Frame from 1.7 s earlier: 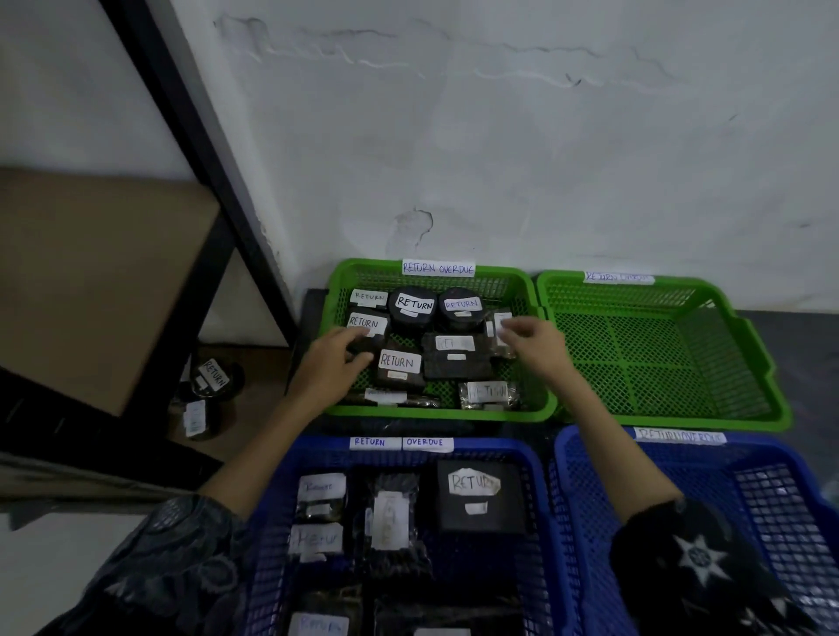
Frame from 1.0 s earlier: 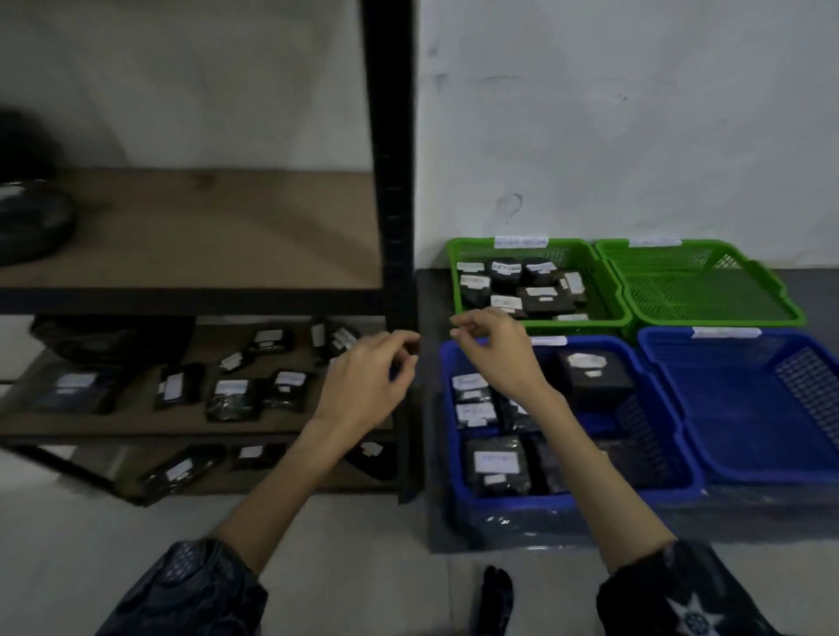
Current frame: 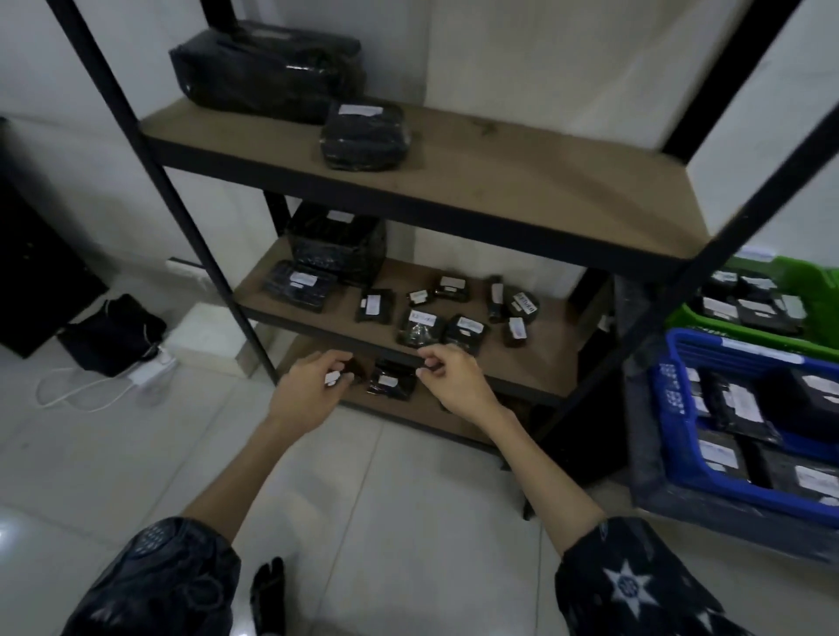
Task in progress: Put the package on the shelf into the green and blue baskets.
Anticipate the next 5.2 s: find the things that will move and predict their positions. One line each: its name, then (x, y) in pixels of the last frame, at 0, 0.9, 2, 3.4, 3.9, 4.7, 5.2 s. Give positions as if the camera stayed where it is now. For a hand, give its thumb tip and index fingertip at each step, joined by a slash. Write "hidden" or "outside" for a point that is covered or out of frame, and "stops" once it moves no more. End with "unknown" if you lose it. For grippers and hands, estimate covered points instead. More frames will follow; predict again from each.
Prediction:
large flat black package: (300, 285) (295, 283) (408, 301) outside outside (838, 321) outside
left hand: (347, 375)/(349, 357) (268, 319)/(267, 312) (322, 309)/(327, 301) outside outside/(821, 291) outside/(818, 293) outside/(838, 304)
right hand: (416, 368)/(416, 349) (297, 275)/(319, 295) (421, 295)/(448, 316) outside outside outside outside

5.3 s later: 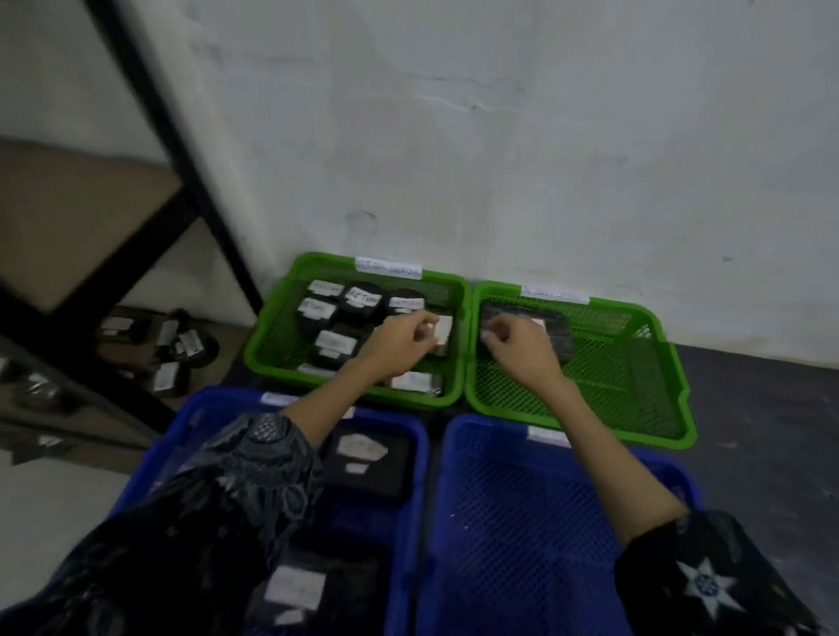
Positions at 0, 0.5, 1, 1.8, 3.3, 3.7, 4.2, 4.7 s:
thin flat black package: (3, 362) (3, 362) (3, 362) (3, 362) outside outside (132, 584) (529, 495)
left hand: (432, 337)/(433, 323) outside outside outside outside outside (6, 585)/(45, 548) (406, 445)/(424, 422)
right hand: (483, 332)/(487, 330) outside outside outside outside outside (124, 589)/(191, 572) (548, 496)/(560, 492)

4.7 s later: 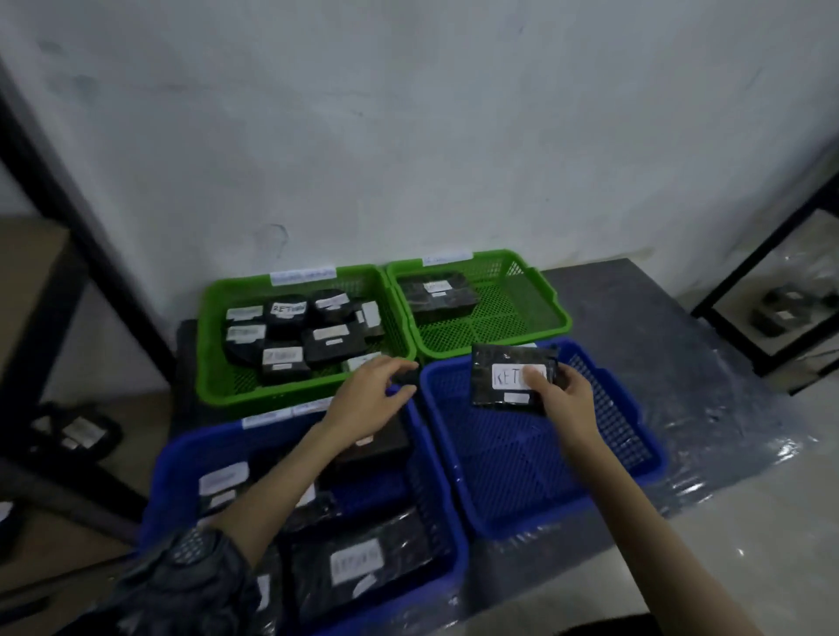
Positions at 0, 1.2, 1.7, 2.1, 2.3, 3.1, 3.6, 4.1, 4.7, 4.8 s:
thin flat black package: (513, 376) (488, 300) (490, 293) stops
left hand: (415, 385)/(419, 365) (412, 316)/(395, 289) (413, 317)/(397, 290) (412, 317)/(396, 289) (413, 316)/(396, 289) (370, 345)/(365, 334) outside outside outside outside
right hand: (526, 367)/(529, 366) (490, 301)/(504, 317) (490, 296)/(509, 298) (506, 291)/(505, 259) (490, 305)/(483, 285) (394, 328)/(396, 325) (23, 620)/(40, 603) outside outside/(30, 574) (7, 598)/(33, 575)

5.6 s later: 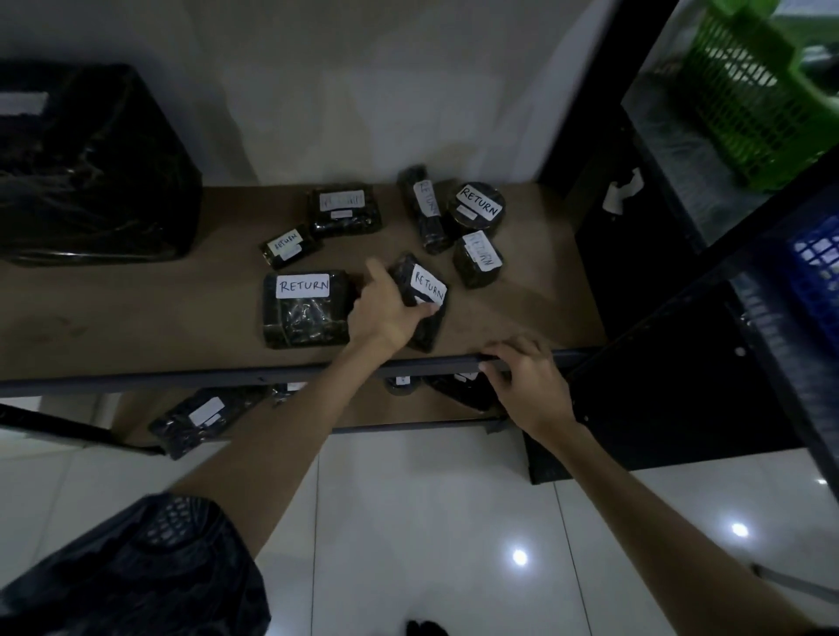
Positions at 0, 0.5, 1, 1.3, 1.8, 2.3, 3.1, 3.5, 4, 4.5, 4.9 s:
square black package: (419, 299) (398, 333) outside outside outside outside outside stops
left hand: (438, 302)/(386, 276) (387, 325)/(357, 308) outside outside outside outside outside outside outside outside outside
right hand: (485, 360)/(485, 349) (552, 373)/(543, 343) outside outside outside outside outside outside outside outside outside

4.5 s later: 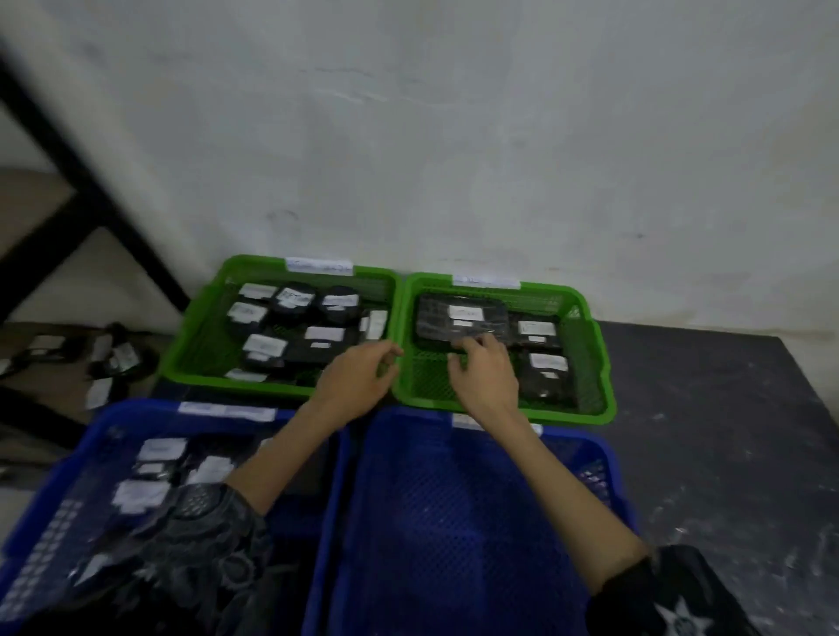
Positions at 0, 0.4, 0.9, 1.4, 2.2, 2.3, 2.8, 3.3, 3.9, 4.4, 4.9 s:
tiny black packet: outside outside outside outside outside outside outside outside outside (143, 601) (478, 423)
left hand: (396, 366)/(400, 354) outside outside outside outside outside outside outside outside (66, 550)/(90, 518) (401, 390)/(406, 363)
right hand: (454, 352)/(456, 341) (95, 496)/(116, 484) outside outside outside outside/(10, 369) outside outside outside (198, 587)/(238, 565) (508, 417)/(524, 416)

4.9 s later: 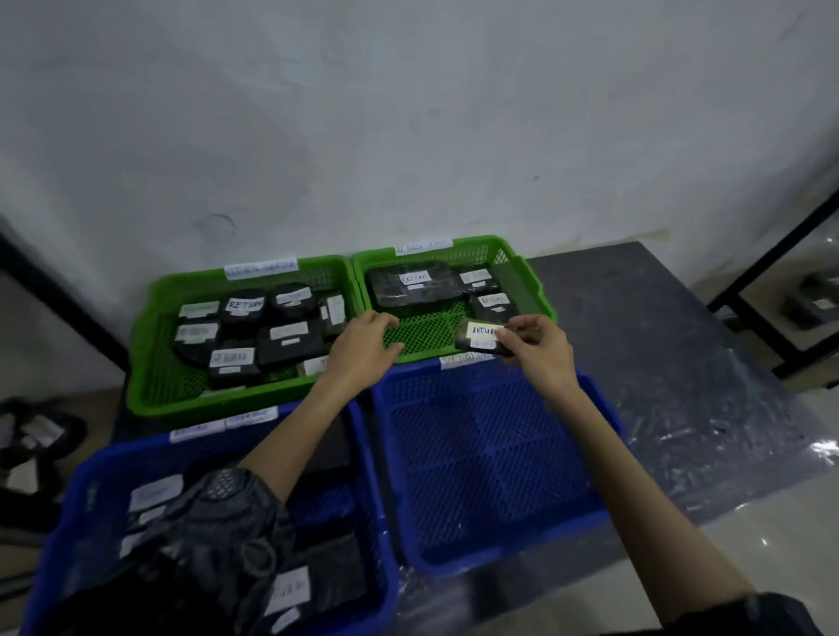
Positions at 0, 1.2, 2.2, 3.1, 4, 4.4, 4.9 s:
tiny black packet: (484, 337) (407, 311) (318, 426) hidden hidden hidden hidden
small chunky black package: (33, 481) (33, 481) (33, 481) (33, 481) (34, 481) (30, 498) outside
left hand: (402, 342)/(396, 320) (379, 323)/(356, 295) outside outside outside outside outside
right hand: (501, 328)/(510, 326) (408, 323)/(413, 321) (20, 593)/(38, 555) outside outside/(49, 490) outside/(13, 492) outside

